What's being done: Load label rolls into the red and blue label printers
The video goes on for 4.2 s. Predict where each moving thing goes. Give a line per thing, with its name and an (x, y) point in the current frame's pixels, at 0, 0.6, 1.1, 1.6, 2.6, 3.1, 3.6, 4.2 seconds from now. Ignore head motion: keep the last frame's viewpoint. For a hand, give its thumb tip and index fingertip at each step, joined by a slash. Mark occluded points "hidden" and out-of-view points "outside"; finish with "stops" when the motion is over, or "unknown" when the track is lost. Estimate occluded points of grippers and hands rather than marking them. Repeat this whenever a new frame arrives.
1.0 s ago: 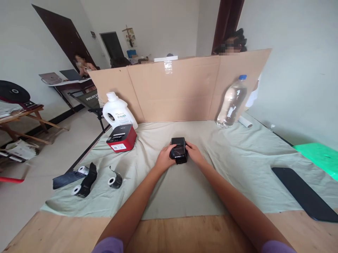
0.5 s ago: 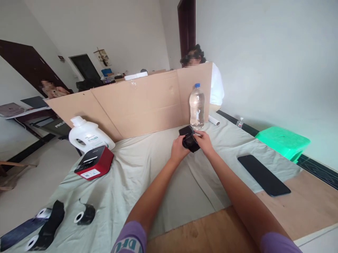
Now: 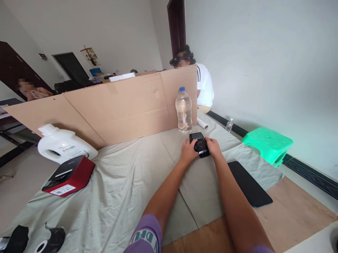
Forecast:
red and black label printer: (70, 176) (70, 176) (74, 174) (73, 170) (135, 167) stops
left hand: (199, 150)/(197, 140) (135, 169)/(138, 159) (53, 178)/(55, 176) (54, 174)/(62, 169) (123, 177)/(118, 165) (123, 179)/(121, 174) (123, 179)/(120, 178) (131, 182)/(129, 176)
right hand: (205, 136)/(202, 141) (190, 147)/(201, 134) (107, 175)/(111, 155) (69, 187)/(86, 156) (135, 185)/(145, 158) (135, 184)/(143, 157) (136, 183)/(144, 156) (139, 176)/(142, 158)

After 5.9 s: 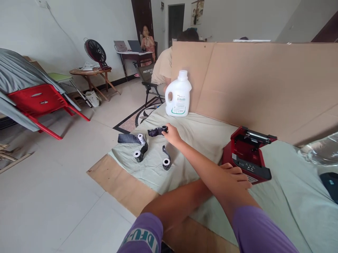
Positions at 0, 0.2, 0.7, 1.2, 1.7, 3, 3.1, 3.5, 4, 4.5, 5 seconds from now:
red and black label printer: hidden (247, 158) (247, 156) (252, 156) (248, 162) (248, 162) (248, 162) (255, 161) (258, 163) (255, 162) (254, 162)
black label roll: (167, 162) (167, 162) (167, 163) (209, 155) (251, 155) (247, 159) (246, 159) (255, 168) (256, 184) (261, 181) (245, 180)
right hand: (163, 133)/(164, 130) (166, 138)/(165, 133) (169, 167)/(166, 166) (217, 163)/(220, 155) (273, 168)/(273, 161) (253, 159)/(250, 155) (253, 159)/(249, 154) (275, 144)/(271, 139) (272, 159)/(270, 156) (268, 165)/(266, 151) (263, 165)/(265, 151)

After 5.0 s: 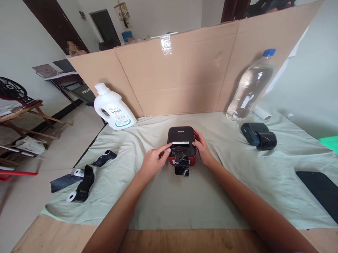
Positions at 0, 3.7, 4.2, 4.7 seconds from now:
dark blue label printer: (257, 135) hidden (180, 142) (180, 143)
red and black label printer: (182, 145) (124, 134) stops
left hand: (169, 149)/(172, 145) (174, 169)/(175, 157) (173, 170)/(175, 158) (166, 151)/(169, 148)

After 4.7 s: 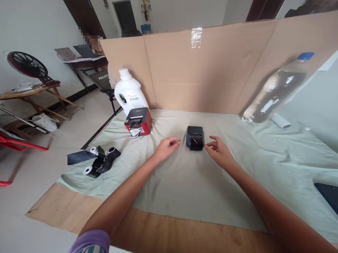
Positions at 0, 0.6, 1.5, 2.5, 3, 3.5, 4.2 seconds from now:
black label roll: (196, 143) (193, 143) (195, 142) (200, 140) (200, 140) (202, 130) (123, 159)
left hand: (179, 143)/(182, 141) (186, 133)/(189, 134) (187, 133)/(188, 135) (192, 133)/(194, 126) (192, 113)/(190, 118) (193, 134)/(194, 132) (126, 160)/(119, 165)

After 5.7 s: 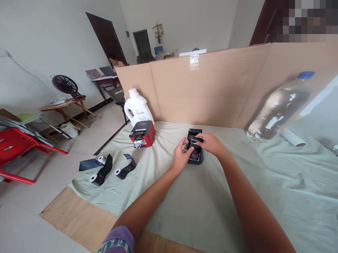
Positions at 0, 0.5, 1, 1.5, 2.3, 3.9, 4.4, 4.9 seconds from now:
dark blue label printer: (195, 149) (195, 150) (195, 150) (195, 149) (195, 152) (290, 162) (287, 162) (287, 162)
black label roll: (196, 143) (194, 146) (193, 147) (194, 150) (193, 151) hidden hidden hidden
left hand: (194, 148)/(187, 138) (190, 154)/(193, 149) (191, 158)/(196, 154) (191, 158)/(194, 157) (187, 154)/(191, 148) (293, 171)/(293, 160) (257, 161)/(259, 146) (128, 130)/(129, 129)
right hand: (198, 144)/(193, 141) (196, 145)/(192, 142) (195, 146)/(194, 145) (199, 137)/(197, 134) (200, 148)/(199, 144) (298, 178)/(299, 158) (306, 176)/(310, 157) (167, 150)/(168, 135)

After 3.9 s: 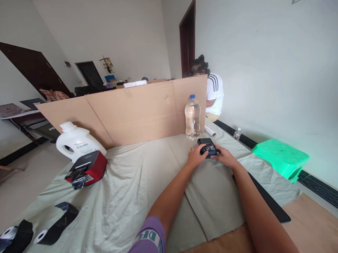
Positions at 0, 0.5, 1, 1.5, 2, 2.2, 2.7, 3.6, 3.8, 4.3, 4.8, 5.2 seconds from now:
red and black label printer: (87, 169) (87, 169) (87, 169) (88, 167) (139, 157) (142, 163) (143, 165) (143, 164) (142, 164) (142, 165) (138, 165) (137, 164)
black label roll: (79, 181) (79, 181) (79, 181) (81, 178) (133, 172) (138, 178) (140, 180) (140, 179) (140, 178) (139, 179) (138, 176) (144, 166)
left hand: (207, 152)/(206, 145) (187, 154)/(186, 143) (61, 170)/(62, 169) (71, 174)/(76, 169) (123, 166)/(123, 157) (128, 172)/(127, 162) (130, 174)/(129, 165) (131, 174)/(129, 168) (127, 173)/(129, 169) stops
right hand: (211, 156)/(210, 143) (216, 153)/(215, 141) (113, 175)/(115, 159) (84, 179)/(91, 157) (138, 170)/(142, 151) (142, 175)/(144, 155) (143, 177)/(146, 157) (145, 178)/(151, 156) (144, 178)/(151, 156) (144, 178)/(150, 156) (148, 158)/(143, 156) (145, 162)/(143, 163)

